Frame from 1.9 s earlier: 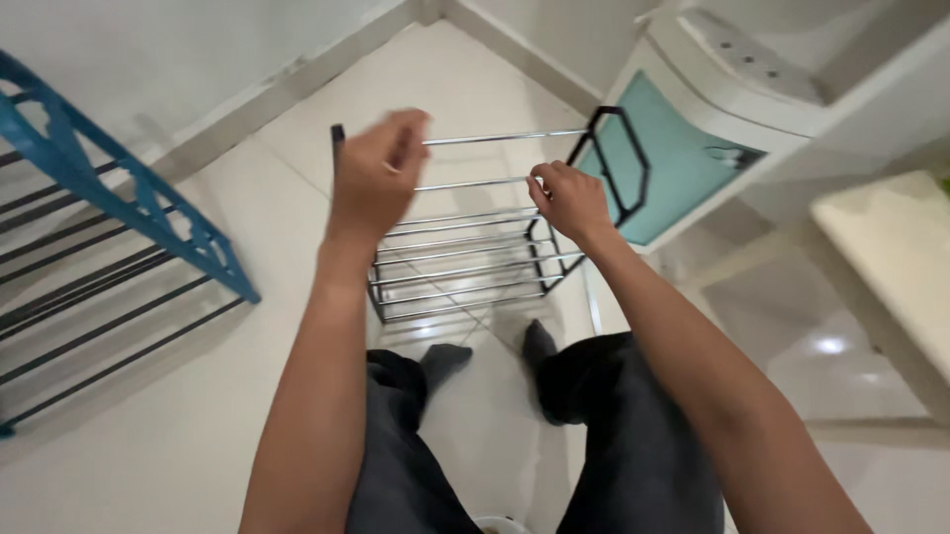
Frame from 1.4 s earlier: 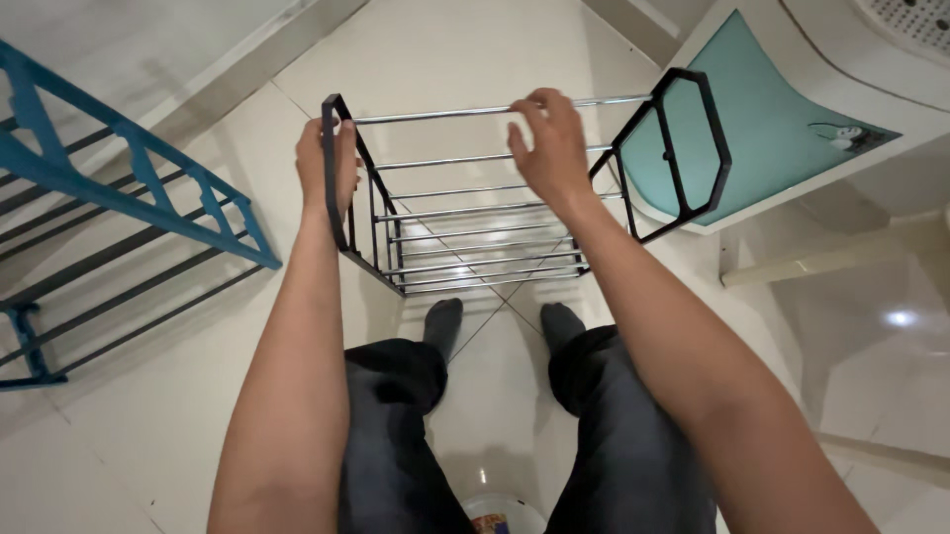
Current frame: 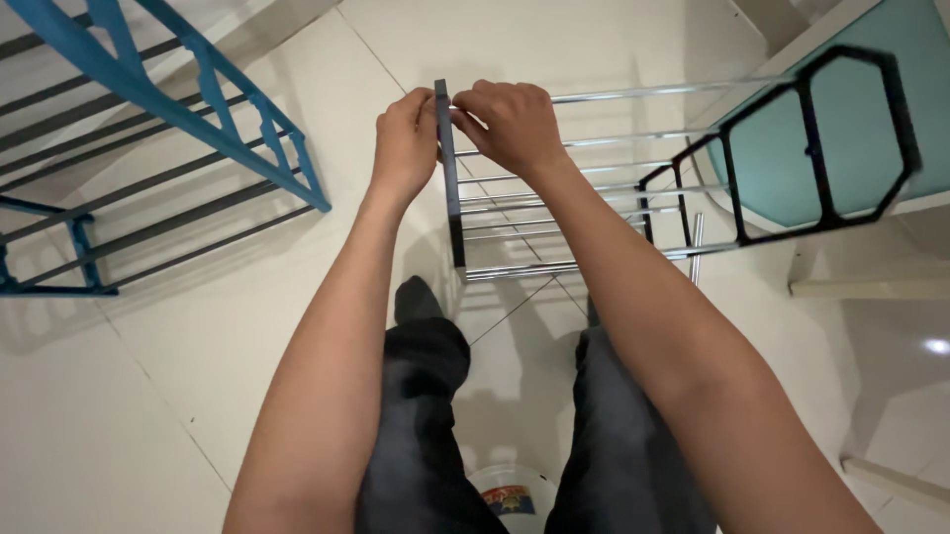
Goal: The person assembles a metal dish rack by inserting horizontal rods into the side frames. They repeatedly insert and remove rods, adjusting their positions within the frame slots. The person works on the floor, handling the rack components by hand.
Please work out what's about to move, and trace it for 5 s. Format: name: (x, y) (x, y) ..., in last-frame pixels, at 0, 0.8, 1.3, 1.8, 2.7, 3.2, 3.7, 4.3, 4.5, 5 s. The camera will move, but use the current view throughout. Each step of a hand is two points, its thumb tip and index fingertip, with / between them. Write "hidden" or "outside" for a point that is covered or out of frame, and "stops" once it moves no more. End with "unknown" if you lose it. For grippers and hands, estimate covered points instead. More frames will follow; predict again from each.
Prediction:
black-framed rack with chrome rods: (609, 193) (599, 197) (593, 196) (593, 193) (586, 243) (586, 243) (584, 231) (583, 241) (572, 240) (574, 240)
chrome metal rod: (616, 93) (607, 99) (606, 92) (592, 110) (592, 110) (592, 110) (564, 119) (567, 135) stops
left hand: (433, 92)/(448, 103) (421, 97)/(438, 111) (413, 104)/(425, 106) (423, 109)/(427, 97) (186, 109)/(170, 90) (680, 183)/(703, 158) (669, 146)/(680, 109) (671, 147)/(657, 149) (651, 149)/(653, 149) (663, 142)/(648, 146)
right hand: (451, 112)/(464, 110) (444, 120)/(452, 114) (431, 117)/(451, 111) (441, 100)/(438, 78) (606, 428)/(596, 407) outside (900, 199)/(885, 193) (824, 144)/(800, 137) (811, 138)/(784, 140) (809, 136)/(780, 138)

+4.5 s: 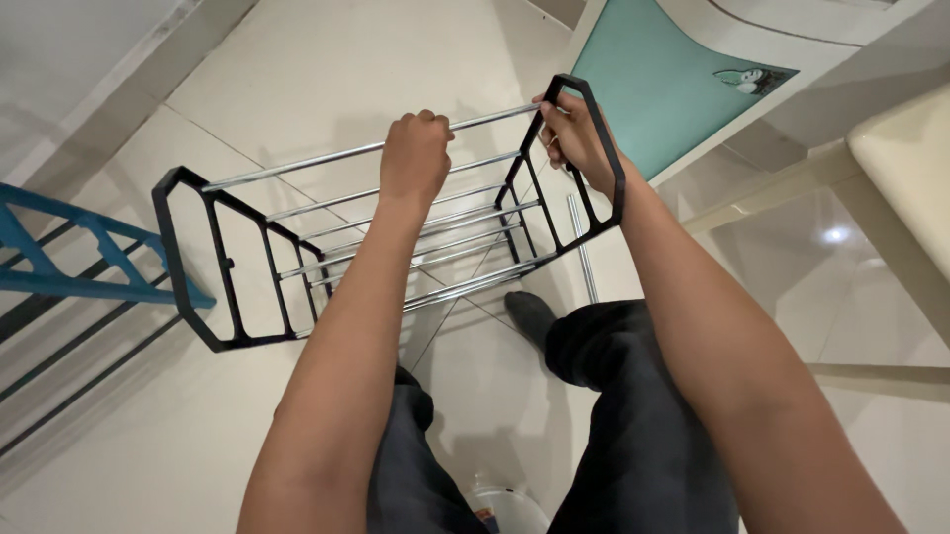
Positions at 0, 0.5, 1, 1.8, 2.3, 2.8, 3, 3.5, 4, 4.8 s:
chrome metal rod: (371, 147) (373, 148) (372, 141) (374, 136) (440, 113) (470, 115) (476, 103) (516, 138) (589, 151) (766, 178)
left hand: (442, 140)/(443, 139) (446, 131)/(436, 136) (422, 138)/(428, 137) (408, 127)/(420, 131) (485, 85)/(478, 72) (482, 89)/(471, 86) (481, 93)/(478, 90) (488, 107)/(503, 89) (518, 111)/(516, 97) (693, 162)/(706, 154)
right hand: (545, 102)/(533, 109) (546, 102)/(532, 109) (543, 107)/(531, 114) (546, 110)/(534, 108) (567, 106)/(559, 116) (646, 74)/(639, 69) (668, 72)/(660, 55) (533, 206)/(531, 189) (583, 193)/(571, 178) (704, 256)/(703, 215)

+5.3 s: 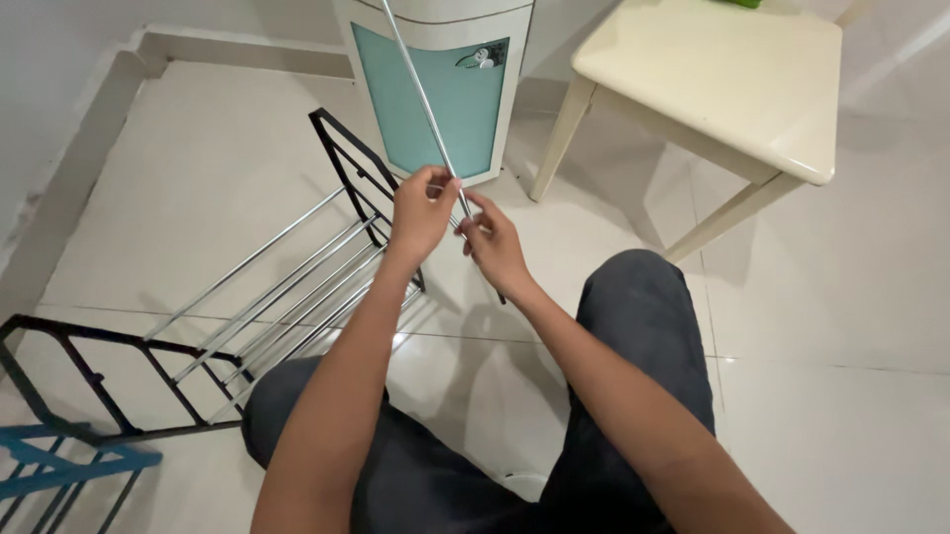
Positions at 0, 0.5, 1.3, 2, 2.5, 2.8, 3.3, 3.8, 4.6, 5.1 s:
black-framed rack with chrome rods: (260, 304) (260, 304) (260, 304) (260, 304) (260, 304) (260, 304) (260, 304) (260, 304) (284, 250) (282, 240)
chrome metal rod: (441, 148) (456, 190) (479, 252) (479, 249) (459, 244) stops
chrome metal rod: (304, 341) (304, 341) (304, 341) (304, 341) (304, 341) (304, 341) (304, 341) (304, 341) (304, 291) (310, 262)
left hand: (456, 181)/(453, 177) (475, 207)/(470, 211) (483, 285)/(475, 282) (463, 325)/(460, 322) (463, 326)/(460, 321) (454, 312)/(450, 308) (356, 298)/(348, 296) (253, 383)/(241, 385) (178, 349)/(165, 354) (167, 307)/(170, 316)
right hand: (467, 221)/(465, 198) (505, 289)/(504, 286) (527, 322)/(525, 319) (523, 308)/(530, 311) (514, 313)/(525, 307) (492, 302)/(502, 294) (434, 271)/(430, 256) (321, 302)/(295, 284) (283, 316)/(267, 301) (220, 324)/(216, 310)

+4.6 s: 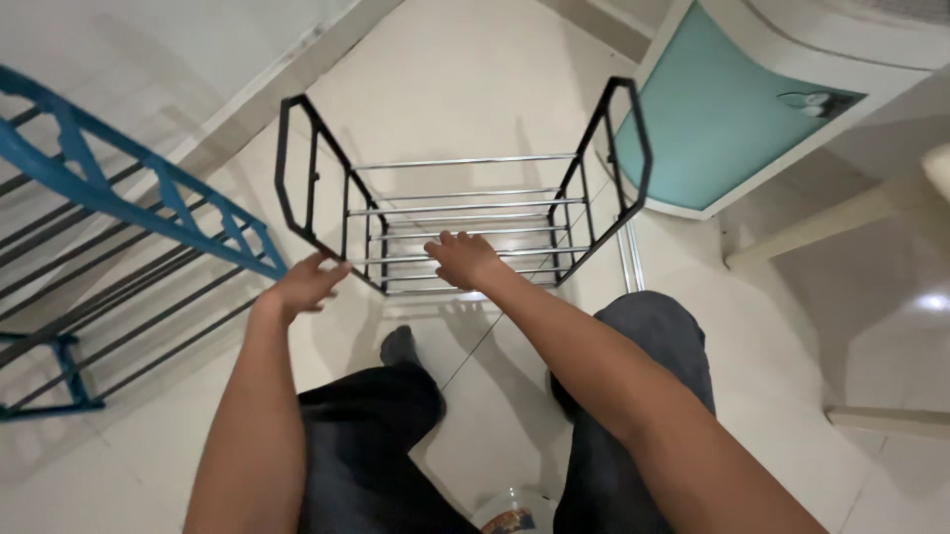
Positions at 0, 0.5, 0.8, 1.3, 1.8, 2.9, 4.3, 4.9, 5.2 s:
black-framed rack with chrome rods: (463, 208) (469, 201) (480, 200) (519, 201) (489, 192) (456, 218) (459, 223) (455, 235) (455, 235)
chrome metal rod: (463, 255) (487, 236) (497, 221) (527, 234) (496, 226) (474, 243) (462, 276) stops
left hand: (350, 268)/(335, 261) (360, 231)/(356, 237) (376, 217)/(374, 224) (411, 203)/(414, 192) (395, 197)/(390, 183) (361, 202)/(367, 188) (387, 267)/(388, 253) (535, 221)/(513, 220) (562, 223)/(551, 223)
right hand: (441, 275)/(433, 254) (391, 263)/(393, 248) (377, 256)/(377, 245) (420, 233)/(410, 214) (391, 228)/(391, 221) (394, 236)/(399, 234) (444, 223)/(428, 207) (581, 204)/(541, 176) (627, 218)/(581, 194)

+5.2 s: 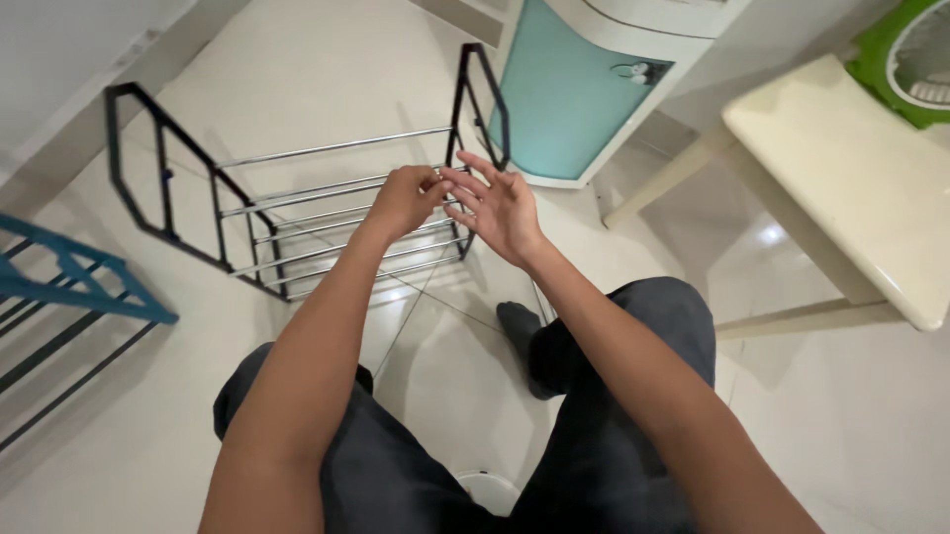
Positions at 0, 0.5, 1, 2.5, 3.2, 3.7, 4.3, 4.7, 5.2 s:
black-framed rack with chrome rods: (334, 193) (334, 193) (356, 189) (335, 197) (290, 194) (296, 192) (299, 199) (288, 212) (288, 212)
chrome metal rod: (356, 245) (355, 251) (365, 246) (367, 256) (315, 270) (317, 268) (309, 262) (360, 201) (432, 190)
left hand: (449, 186)/(441, 188) (441, 232)/(440, 214) (436, 231)/(437, 234) (422, 237)/(421, 236) (365, 249)/(369, 248) (371, 245)/(367, 241) (339, 246)/(348, 237) (367, 183)/(367, 181) (442, 166)/(435, 169)
right hand: (500, 169)/(460, 154) (493, 229)/(496, 215) (481, 214)/(487, 217) (472, 210)/(478, 217) (427, 207)/(434, 215) (425, 205)/(430, 212) (427, 206)/(434, 213) (435, 228)/(441, 222) (452, 308)/(439, 289)

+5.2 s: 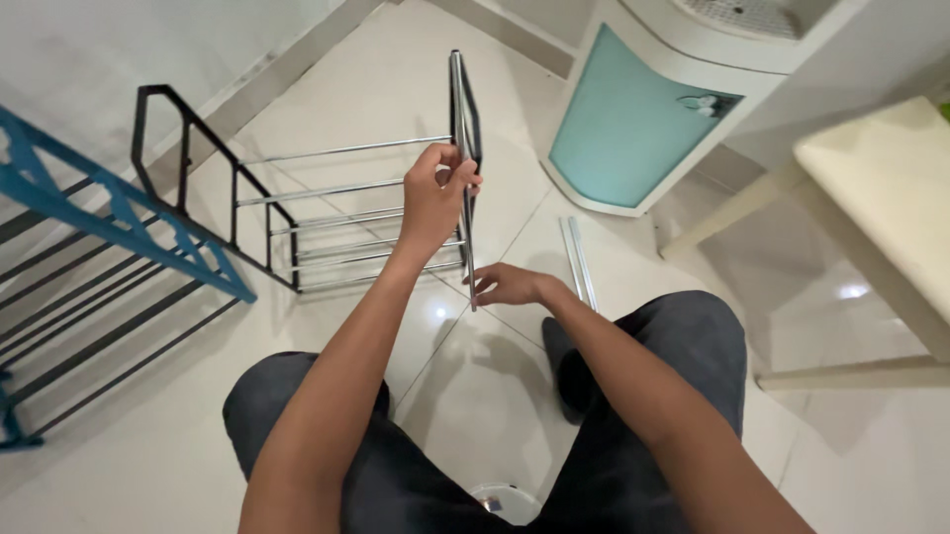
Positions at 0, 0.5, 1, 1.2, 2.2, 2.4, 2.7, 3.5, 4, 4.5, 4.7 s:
chrome metal rod: (463, 185) (532, 174) (569, 198) (577, 223) (560, 270) (559, 270) (556, 268) (579, 265) (577, 287) stops
left hand: (471, 161)/(465, 163) (540, 155)/(544, 144) (580, 174)/(576, 169) (590, 201)/(583, 198) (569, 306)/(563, 299) (572, 309)/(564, 303) (574, 308)/(567, 298) (582, 304)/(574, 291) (537, 279)/(534, 264) (426, 229)/(419, 208) (365, 207)/(359, 195)
right hand: (476, 303)/(466, 284) (509, 304)/(515, 309) (550, 316)/(555, 321) (566, 332)/(570, 334) (585, 333)/(585, 320) (580, 335)/(586, 329) (579, 332)/(601, 313) (589, 331)/(606, 312) (577, 305)/(588, 281) (584, 258)/(590, 220) (550, 240)/(547, 206)

